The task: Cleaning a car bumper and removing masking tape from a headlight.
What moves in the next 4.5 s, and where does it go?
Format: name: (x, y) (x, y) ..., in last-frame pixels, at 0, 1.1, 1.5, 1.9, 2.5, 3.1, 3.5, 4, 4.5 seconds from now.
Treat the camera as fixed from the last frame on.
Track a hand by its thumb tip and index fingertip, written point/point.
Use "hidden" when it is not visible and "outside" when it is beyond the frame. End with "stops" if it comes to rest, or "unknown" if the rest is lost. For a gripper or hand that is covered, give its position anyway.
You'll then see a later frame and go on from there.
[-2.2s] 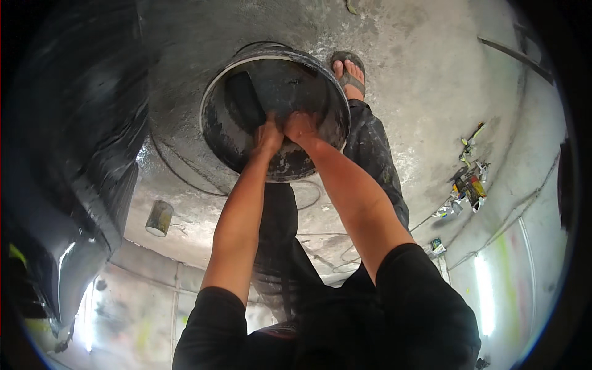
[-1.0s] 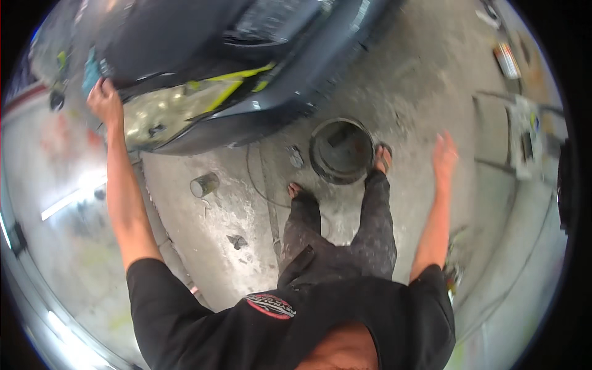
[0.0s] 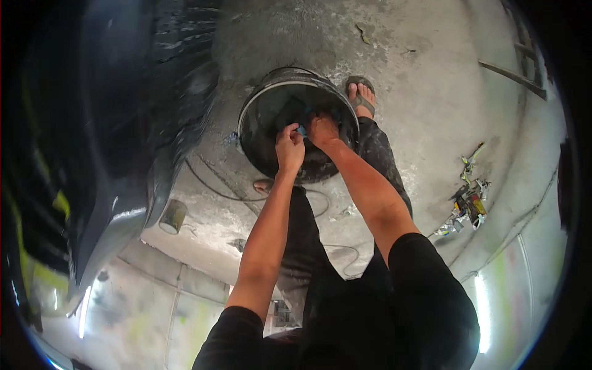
blue cloth: (302, 131) hidden (87, 251) (60, 240) (59, 346) hidden hidden hidden hidden
left hand: (298, 136)/(298, 129) (238, 230)/(249, 208) (223, 265)/(226, 247) (217, 276)/(221, 257) (103, 303)/(98, 287) (76, 297)/(70, 301) (60, 297)/(72, 284) (70, 287)/(76, 283) (113, 246)/(113, 236)

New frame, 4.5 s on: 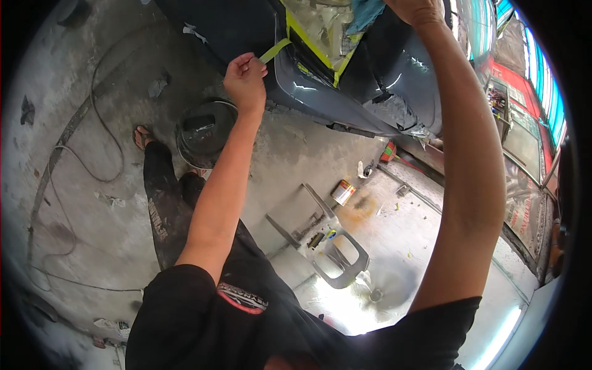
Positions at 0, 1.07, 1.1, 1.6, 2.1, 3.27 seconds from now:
blue cloth: (366, 14) (368, 15) (367, 13) (366, 13) (367, 11) outside
short yellow tape strip: (275, 50) (289, 56) (290, 54) (279, 34) (277, 28) hidden
left hand: (254, 59)/(253, 56) (291, 65)/(293, 56) (291, 63)/(293, 56) (284, 35)/(281, 34) (290, 30)/(281, 23) outside

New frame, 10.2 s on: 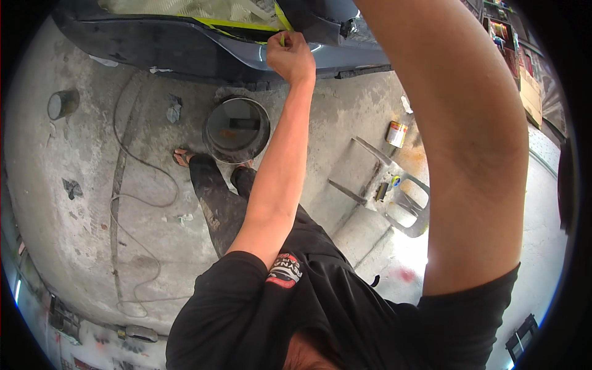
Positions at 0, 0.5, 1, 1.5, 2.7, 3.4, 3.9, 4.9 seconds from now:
yellow masking tape bunch: (283, 28) (274, 22) (153, 43) (262, 1) (269, 33) stops
left hand: (294, 33)/(292, 37) (272, 35)/(271, 35) (163, 11)/(158, 11) outside (277, 13)/(266, 4) (271, 8)/outside (274, 6)/outside (275, 9)/(265, 1)

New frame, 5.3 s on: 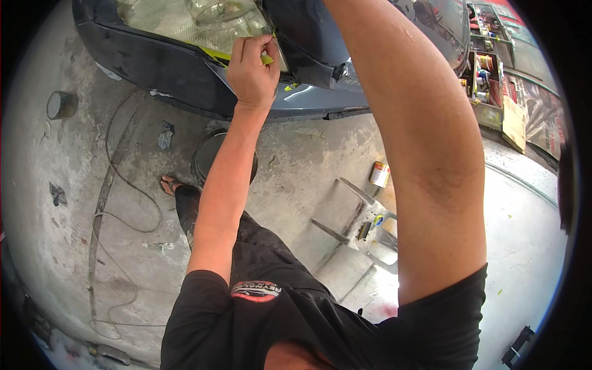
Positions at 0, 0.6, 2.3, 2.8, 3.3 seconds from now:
yellow masking tape bunch: (266, 59) (236, 18) (261, 84) (258, 85) (139, 117)
left hand: (271, 43)/(268, 39) (238, 15)/(233, 9) (283, 75)/(265, 78) (271, 73)/(263, 76) (121, 117)/(127, 114)

